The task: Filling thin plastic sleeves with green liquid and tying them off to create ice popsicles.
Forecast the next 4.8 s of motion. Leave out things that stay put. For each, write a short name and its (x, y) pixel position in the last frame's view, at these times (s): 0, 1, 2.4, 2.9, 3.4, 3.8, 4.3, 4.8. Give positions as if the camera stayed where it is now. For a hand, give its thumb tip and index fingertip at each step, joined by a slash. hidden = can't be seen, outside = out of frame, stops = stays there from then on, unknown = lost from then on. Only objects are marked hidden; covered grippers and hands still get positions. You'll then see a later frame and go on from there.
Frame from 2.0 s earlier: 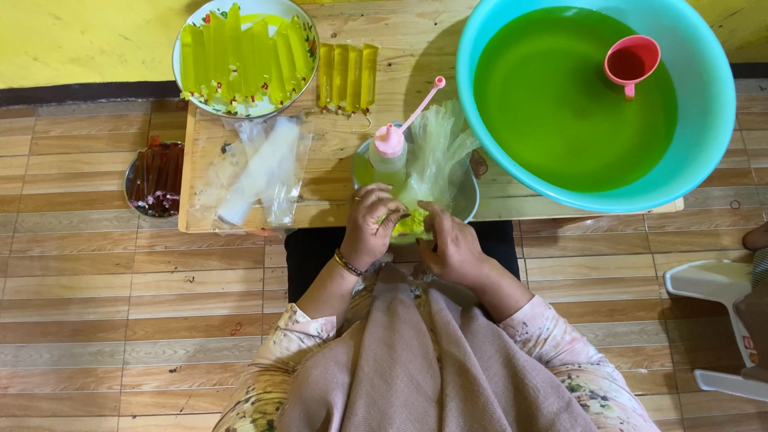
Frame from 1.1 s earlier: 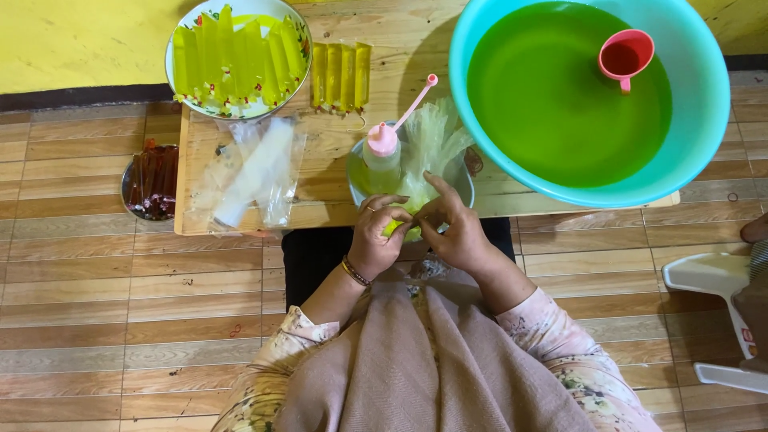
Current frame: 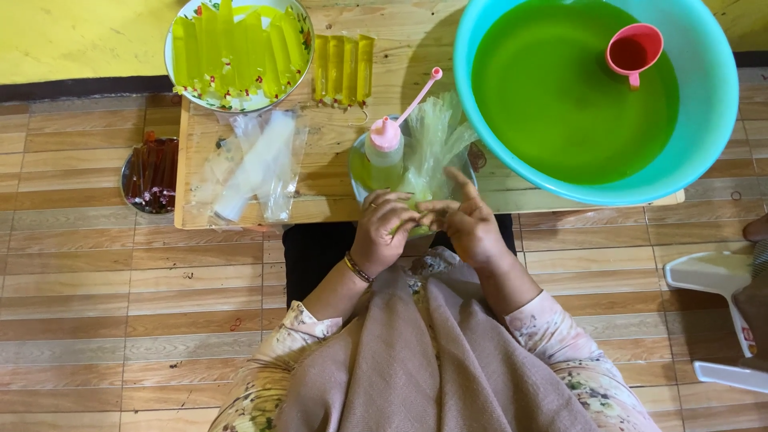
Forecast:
left hand: (421, 218)/(417, 218) (419, 221)/(416, 213) (416, 223)/(410, 217) (416, 219)/(421, 202) (407, 212)/(411, 209) (409, 219)/(414, 220) (412, 217)/(412, 222) (409, 218)/(401, 228)
right hand: (446, 215)/(451, 165) (422, 219)/(421, 189) (424, 220)/(428, 179) (424, 218)/(430, 179) (420, 224)/(426, 214) (451, 215)/(445, 191) (423, 227)/(456, 161) (420, 224)/(440, 166)

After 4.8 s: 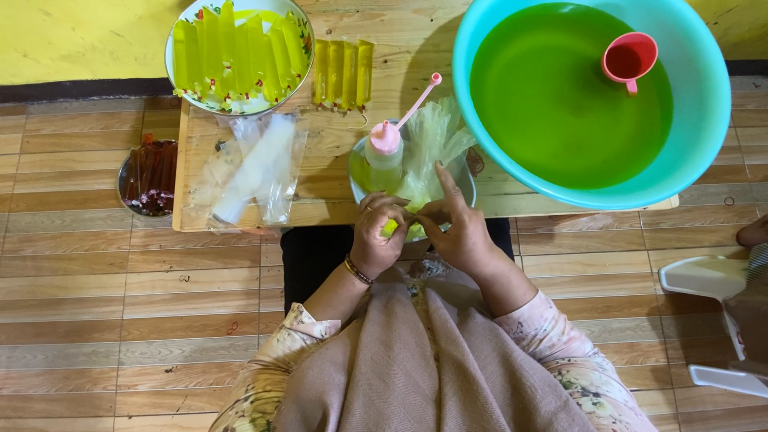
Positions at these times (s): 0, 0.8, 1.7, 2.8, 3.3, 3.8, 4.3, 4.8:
thin plastic popsicle sleeve: (395, 224) (403, 217) (328, 50) (344, 67) stops
left hand: (410, 215)/(402, 225) (400, 221)/(401, 217) (342, 80)/(329, 64) (344, 101)/(337, 86) (354, 209)/(359, 196) (406, 220)/(414, 202) (487, 320)/(531, 262) (583, 348)/(673, 313)
right hand: (421, 221)/(441, 163) (422, 218)/(423, 199) (437, 237)/(431, 220) (444, 213)/(440, 202) (421, 196)/(422, 194) (435, 204)/(431, 204) (437, 188)/(431, 187) (447, 187)/(440, 186)

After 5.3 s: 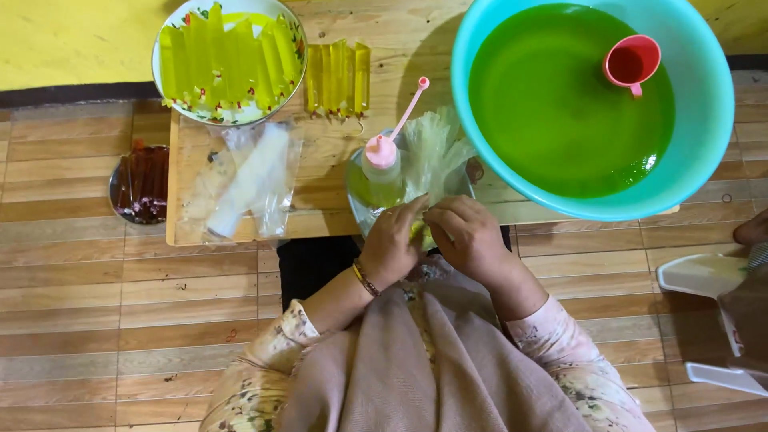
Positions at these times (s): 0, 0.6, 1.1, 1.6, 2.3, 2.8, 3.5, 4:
squeeze bottle with pink cap: (382, 167) (382, 167) (375, 160) (429, 166) (488, 182) (511, 181) (490, 187) (486, 187)
thin plastic popsicle sleeve: hidden (406, 210) (386, 214) (384, 208) (399, 216) (401, 223) (399, 216) (399, 216)
left hand: (420, 227)/(428, 193) (411, 229)/(409, 200) (388, 214)/(396, 212) (380, 212)/(378, 207) (397, 213)/(395, 209) (408, 217)/(406, 210) (407, 204)/(406, 193) (405, 205)/(406, 195)
right hand: (428, 214)/(425, 215) (423, 208)/(413, 215) (370, 184)/(387, 139) (408, 192)/(423, 136) (480, 208)/(449, 153) (502, 214)/(459, 164) (483, 211)/(446, 171) (479, 214)/(442, 175)

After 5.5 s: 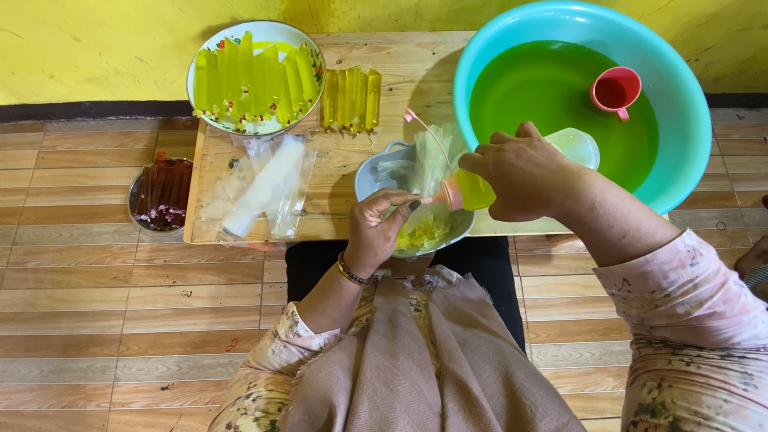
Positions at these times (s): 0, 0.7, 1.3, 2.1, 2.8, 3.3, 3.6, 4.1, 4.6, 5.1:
squeeze bottle with pink cap: (514, 174) (514, 176) (514, 175) (513, 176) (513, 177) (513, 177) (514, 177) (514, 178) (501, 184) (420, 162)
thin plastic popsicle sleeve: (414, 216) (414, 217) (414, 217) (414, 217) (414, 217) (414, 217) (415, 217) (414, 217) (408, 216) (393, 212)
left hand: (415, 201)/(420, 198) (416, 202)/(420, 201) (415, 202)/(419, 201) (414, 202)/(418, 202) (413, 203)/(418, 202) (413, 202)/(417, 203) (412, 201)/(416, 203) (412, 202)/(418, 202) (405, 200)/(411, 201) (384, 200)/(390, 199)
right hand: (506, 203)/(477, 176) (504, 205)/(474, 176) (502, 204)/(476, 176) (503, 205)/(472, 177) (502, 206)/(473, 177) (505, 208)/(472, 178) (504, 207)/(471, 177) (504, 207)/(471, 177) (494, 209)/(459, 175) (419, 198)/(414, 148)

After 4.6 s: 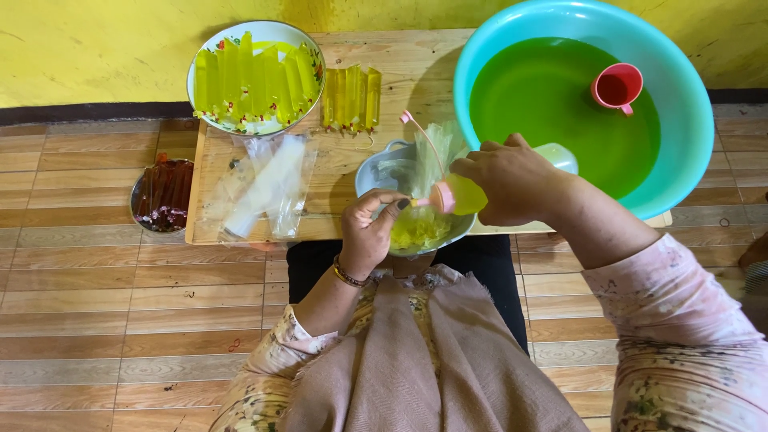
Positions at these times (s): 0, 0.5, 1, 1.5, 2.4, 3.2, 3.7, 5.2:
squeeze bottle with pink cap: (499, 184) (419, 164) (391, 172) (393, 156) stops
thin plastic popsicle sleeve: (407, 216) (391, 213) (393, 212) (403, 215) (423, 211) (426, 210) (413, 217) (424, 219)
left hand: (403, 200)/(409, 201) (383, 201)/(389, 200) (390, 201)/(394, 200) (407, 197)/(409, 197) (435, 190)/(444, 187) (440, 196)/(446, 186) (430, 199)/(427, 191) (427, 200)/(433, 199)
right hand: (494, 208)/(458, 175) (418, 199)/(412, 148) (382, 195)/(393, 159) (396, 220)/(403, 192) (428, 181)/(423, 184) (428, 181)/(431, 178) (414, 191)/(415, 187) (434, 191)/(425, 193)

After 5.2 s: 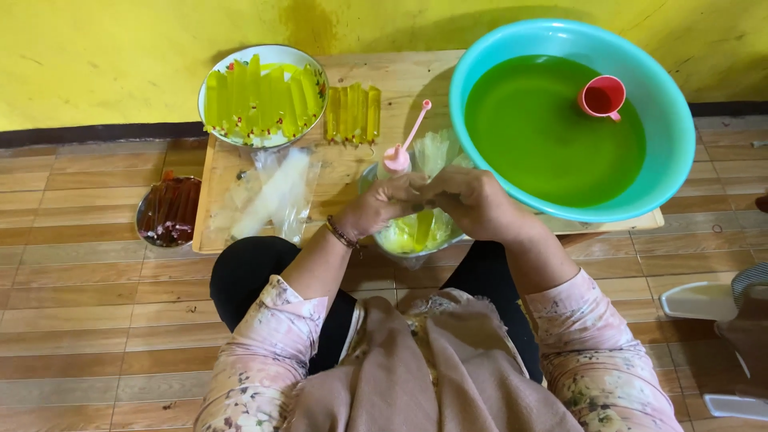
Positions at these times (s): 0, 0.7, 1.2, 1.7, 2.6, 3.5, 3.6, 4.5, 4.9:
thin plastic popsicle sleeve: (424, 223) (418, 223) (425, 219) (432, 198) (449, 175) (441, 166) (439, 164) (429, 176) (432, 187)
small gray-blue bowl: (418, 208) (418, 208) (418, 208) (418, 208) (426, 189) (422, 172) (417, 152) stops
left hand: (426, 207)/(432, 205) (421, 217)/(418, 212) (431, 222)/(434, 210) (437, 196)/(447, 191) (409, 202)/(376, 121) (404, 177)/(376, 121) (390, 162)/(392, 145) (440, 172)/(437, 177) (434, 175)/(439, 182)
right hand: (433, 195)/(424, 197) (417, 197)/(407, 202) (437, 197)/(424, 200) (446, 178)/(438, 179) (460, 164)/(456, 170) (455, 147)/(450, 152) (453, 145)/(446, 148) (429, 166)/(435, 141) (439, 156)/(439, 161)

